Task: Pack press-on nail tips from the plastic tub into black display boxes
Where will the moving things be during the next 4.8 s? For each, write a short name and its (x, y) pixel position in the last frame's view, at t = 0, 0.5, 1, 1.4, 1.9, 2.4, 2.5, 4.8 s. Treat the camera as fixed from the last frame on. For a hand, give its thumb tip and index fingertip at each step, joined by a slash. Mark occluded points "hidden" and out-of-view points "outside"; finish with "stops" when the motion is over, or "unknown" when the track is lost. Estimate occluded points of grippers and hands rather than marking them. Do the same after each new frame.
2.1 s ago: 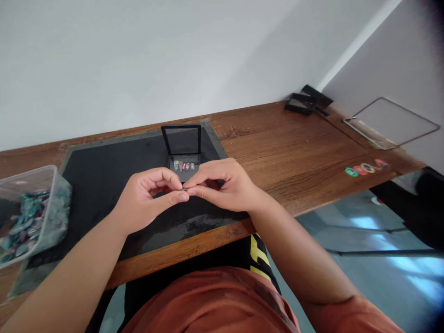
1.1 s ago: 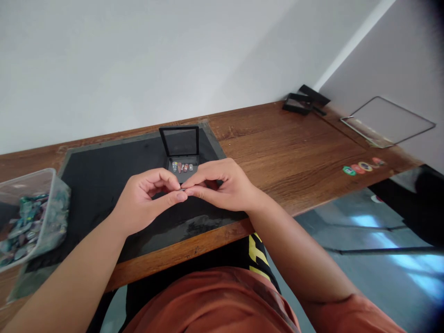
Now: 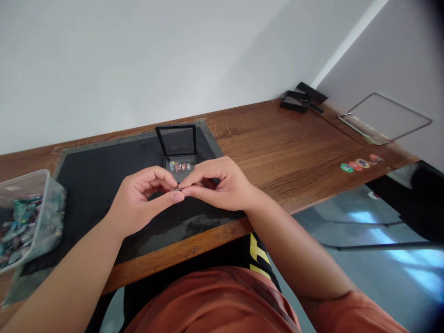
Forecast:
olive patterned press-on nail tip: (179, 188) (179, 185) (179, 186) (180, 186) (165, 167) (166, 167) (169, 170) (171, 177)
left hand: (182, 195)/(174, 191) (179, 191)/(174, 184) (179, 194)/(173, 190) (181, 195)/(178, 187) (164, 167)/(160, 158) (161, 169)/(164, 167) (164, 170)/(167, 169) unknown
right hand: (180, 196)/(180, 194) (181, 191)/(181, 185) (180, 191)/(183, 187) (182, 189)/(183, 188) (180, 190)/(183, 187) (183, 180)/(185, 181) (183, 179)/(185, 181) (192, 177)/(192, 171)

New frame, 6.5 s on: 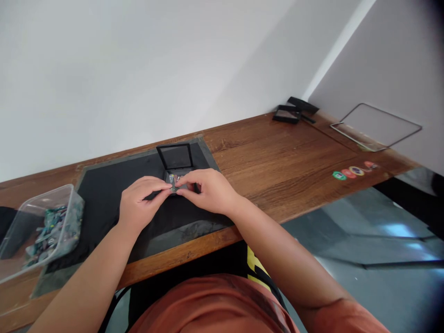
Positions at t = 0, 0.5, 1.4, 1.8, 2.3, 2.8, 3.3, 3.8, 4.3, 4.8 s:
green glitter press-on nail tip: (173, 188) (175, 193) (187, 173) (184, 177) (186, 180) (186, 180) (186, 181) (187, 182) (186, 183) (177, 186)
left hand: (169, 188)/(171, 188) (172, 193)/(176, 192) (169, 192)/(173, 189) (171, 190)/(166, 193) (163, 190)/(162, 185) (166, 193)/(167, 187) (174, 192)/(174, 185) (173, 190)/(169, 194) (174, 191)/(173, 188) (178, 192)/(179, 179)
right hand: (179, 191)/(175, 187) (175, 202)/(177, 198) (184, 177)/(194, 187) (183, 180)/(191, 190) (186, 185)/(188, 186) (187, 183)/(187, 188) (189, 183)/(191, 190) (188, 184)/(188, 187) (187, 185)/(186, 188) (178, 185)/(183, 191)

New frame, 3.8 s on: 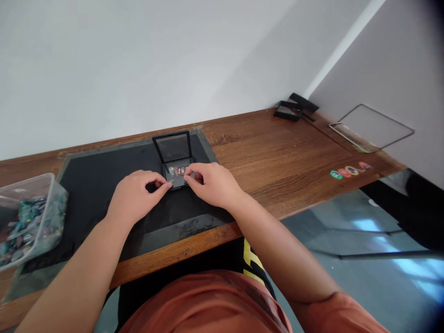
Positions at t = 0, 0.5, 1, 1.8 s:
green glitter press-on nail tip: (185, 176) (184, 176) (175, 179) (177, 178)
left hand: (169, 184)/(165, 188) (171, 184)/(169, 182) (176, 186)/(178, 172) (181, 185)/(178, 175)
right hand: (187, 178)/(186, 181) (186, 179)/(184, 182) (177, 178)/(181, 185) (185, 166)/(188, 173)

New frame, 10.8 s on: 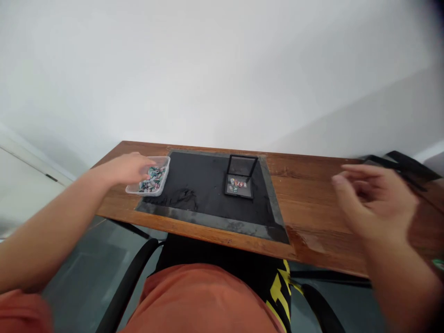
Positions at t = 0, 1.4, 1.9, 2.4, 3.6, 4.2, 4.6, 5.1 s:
gray press-on nail tip: hidden (151, 160) (175, 158) (246, 182) (246, 188) (244, 189) stops
left hand: (148, 175)/(155, 165) (153, 160)/(144, 160) (174, 159)/(172, 161) (249, 178)/(242, 185) (243, 185)/(240, 193) (233, 191)/(229, 189) (233, 191)/(230, 191) (233, 190)/(232, 191)
right hand: (335, 175)/(345, 167) (308, 189)/(309, 187) (308, 188)/(308, 186) (280, 194)/(282, 188) (245, 190)/(245, 184) (246, 194)/(246, 188) stops

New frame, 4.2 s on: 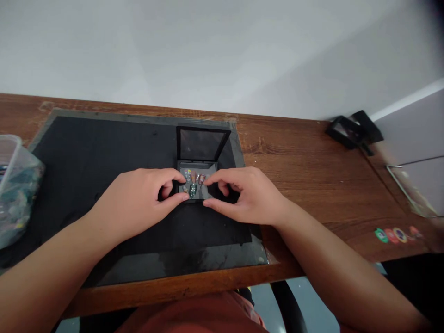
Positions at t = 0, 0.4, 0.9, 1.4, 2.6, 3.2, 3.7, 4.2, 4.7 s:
right hand: (206, 202)/(206, 188) (206, 201)/(204, 186) (206, 201)/(204, 186) (206, 201)/(203, 186) (205, 205)/(200, 190) (209, 200)/(204, 193) (211, 200)/(209, 199) (217, 193)/(212, 195) (216, 192)/(213, 198)

